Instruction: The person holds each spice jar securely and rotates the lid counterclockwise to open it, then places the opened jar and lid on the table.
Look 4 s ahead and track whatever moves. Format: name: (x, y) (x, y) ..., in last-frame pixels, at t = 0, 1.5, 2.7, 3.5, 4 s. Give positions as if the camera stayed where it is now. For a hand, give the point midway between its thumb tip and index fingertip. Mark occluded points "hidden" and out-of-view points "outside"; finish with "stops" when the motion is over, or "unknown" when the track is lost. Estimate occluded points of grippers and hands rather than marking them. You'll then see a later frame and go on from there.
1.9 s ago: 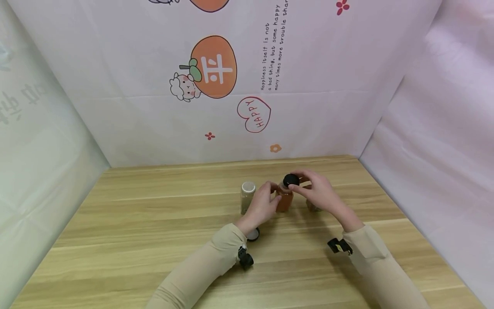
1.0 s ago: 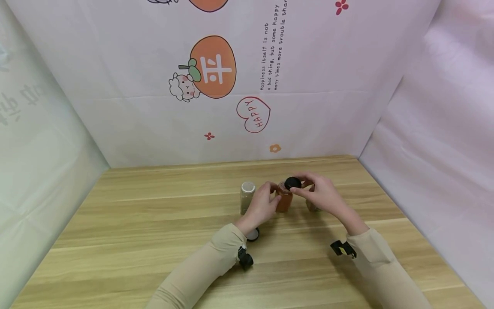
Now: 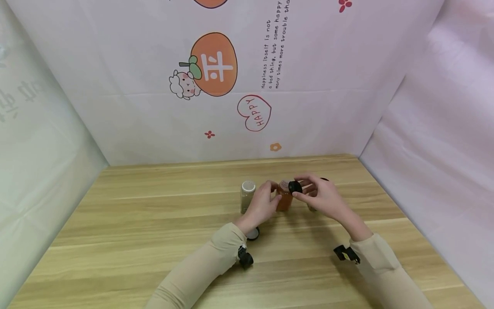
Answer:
black jar lid with white liner: (295, 187) (299, 197) (296, 209) (293, 217) (292, 220)
right hand: (298, 186) (301, 198) (299, 209) (296, 218) (295, 223)

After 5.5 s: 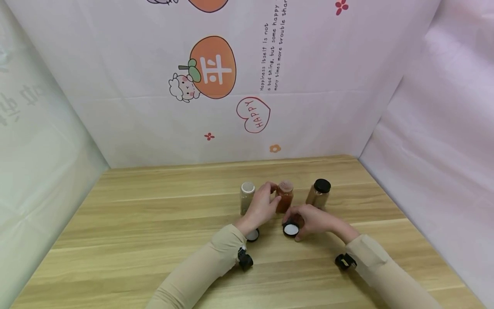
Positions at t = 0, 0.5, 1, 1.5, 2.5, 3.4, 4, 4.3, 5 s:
left hand: (283, 191) (284, 191) (284, 191) (294, 202) (316, 203) (321, 194) stops
right hand: (295, 231) (294, 232) (296, 227) (310, 216) (334, 201) (336, 185) (331, 185) stops

